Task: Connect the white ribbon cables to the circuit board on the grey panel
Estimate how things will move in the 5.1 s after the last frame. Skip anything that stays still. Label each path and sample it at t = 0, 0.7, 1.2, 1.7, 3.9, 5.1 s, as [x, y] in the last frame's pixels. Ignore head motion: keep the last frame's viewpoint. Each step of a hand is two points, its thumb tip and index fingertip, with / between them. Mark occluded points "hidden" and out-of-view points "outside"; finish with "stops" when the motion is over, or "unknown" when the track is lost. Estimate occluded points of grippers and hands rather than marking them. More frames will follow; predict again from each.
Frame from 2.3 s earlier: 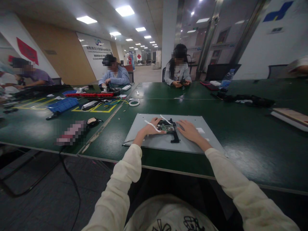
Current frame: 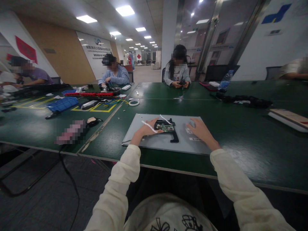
white ribbon strip: [149, 126] [150, 125] [150, 125] [150, 126] [164, 122] [163, 120]
left hand: [162, 132]/[159, 118] [163, 133]/[160, 117] [163, 133]/[160, 118] [163, 133]/[160, 118] [172, 123]/[170, 123] [167, 119]/[166, 115]
right hand: [188, 125]/[189, 119] [172, 132]/[172, 120] [172, 133]/[172, 121] [172, 132]/[171, 122] stops

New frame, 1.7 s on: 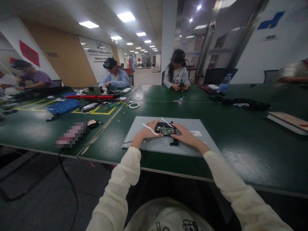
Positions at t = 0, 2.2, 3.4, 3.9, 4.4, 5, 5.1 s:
white ribbon strip: [150, 128] [164, 124] [162, 122] [161, 124] stops
left hand: [163, 136]/[160, 120] [172, 125]/[170, 126] [167, 122]/[166, 118] [166, 125]/[167, 124] [166, 125]/[167, 124] [166, 125]/[166, 120] [166, 125]/[167, 120]
right hand: [172, 135]/[171, 124] [171, 136]/[171, 127] [172, 135]/[171, 127] [172, 134]/[171, 126] [172, 126]/[172, 125] [173, 122]/[173, 124] [174, 121]/[173, 124]

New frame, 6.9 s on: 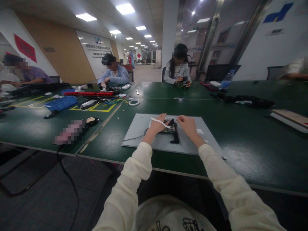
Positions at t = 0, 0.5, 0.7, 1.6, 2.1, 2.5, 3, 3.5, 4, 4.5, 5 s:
white ribbon strip: [170, 119] [169, 119] [169, 119] [169, 119] [172, 121] [173, 123] [174, 124] [174, 123] stops
white ribbon strip: [160, 122] [149, 125] [150, 124] [159, 121] [164, 122] [164, 123] [164, 122] [164, 123] [164, 123] [163, 123] [155, 117]
left hand: [168, 122]/[166, 114] [162, 134]/[161, 119] [162, 134]/[165, 125] [167, 121]/[168, 116] [169, 125]/[171, 120] [169, 125]/[170, 124] [169, 125]/[170, 124] [168, 125]/[170, 124] [168, 124]/[170, 124] [168, 124]/[170, 123] [160, 117]/[162, 114]
right hand: [178, 119]/[177, 120] [180, 118]/[180, 118] [180, 119]/[179, 119] [179, 122]/[178, 122] [179, 125]/[177, 125] [179, 126]/[177, 126] [178, 128]/[176, 128] [178, 130]/[176, 131] stops

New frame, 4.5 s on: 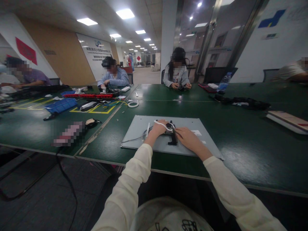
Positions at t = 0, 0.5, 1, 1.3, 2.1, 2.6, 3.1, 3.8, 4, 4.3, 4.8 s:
white ribbon strip: [148, 129] [148, 130] [148, 130] [147, 130] [147, 130] [146, 131] [146, 132] [145, 135] stops
white ribbon strip: [162, 124] [154, 119] [142, 121] [142, 121] [138, 125] [139, 126] [141, 127] [141, 128] [144, 128] [145, 129] [155, 124]
left hand: [167, 126]/[169, 124] [159, 119]/[161, 115] [148, 124]/[149, 123] [149, 123]/[149, 123] [145, 126]/[146, 123] [144, 126]/[146, 125] [145, 125]/[146, 123] [147, 125]/[148, 123] [149, 123]/[150, 121] [152, 124]/[153, 122] [147, 117]/[152, 121]
right hand: [177, 134]/[174, 131] [178, 133]/[175, 131] [178, 133]/[174, 131] [178, 133]/[174, 131] [149, 144]/[147, 136] [146, 147]/[146, 138] [147, 149]/[147, 140] [151, 138]/[150, 136] [152, 132]/[152, 128] [152, 131]/[153, 130] [163, 125]/[163, 126]

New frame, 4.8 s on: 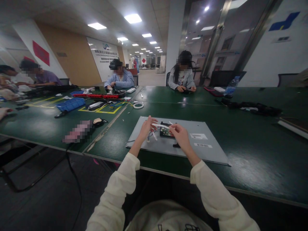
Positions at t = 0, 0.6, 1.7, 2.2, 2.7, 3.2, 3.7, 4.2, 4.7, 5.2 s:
white ribbon strip: [161, 126] [177, 138] [178, 140] [177, 140] [177, 140] [178, 139] [178, 139] [177, 139] [172, 140] [173, 140]
left hand: [153, 118]/[158, 123] [174, 137]/[172, 140] [171, 139]/[168, 141] [167, 138]/[166, 140] [172, 139]/[170, 140] [174, 139]/[171, 140] [174, 139]/[172, 140] [172, 137]/[171, 139] [167, 133]/[167, 134] [167, 133]/[167, 134]
right hand: [169, 127]/[169, 128] [184, 136]/[184, 138] [188, 139]/[189, 139] [190, 138]/[190, 137] [184, 139]/[186, 136] [184, 138]/[186, 138] [183, 139]/[185, 138] [181, 139]/[179, 134] [172, 153]/[170, 136] [171, 155]/[170, 137]

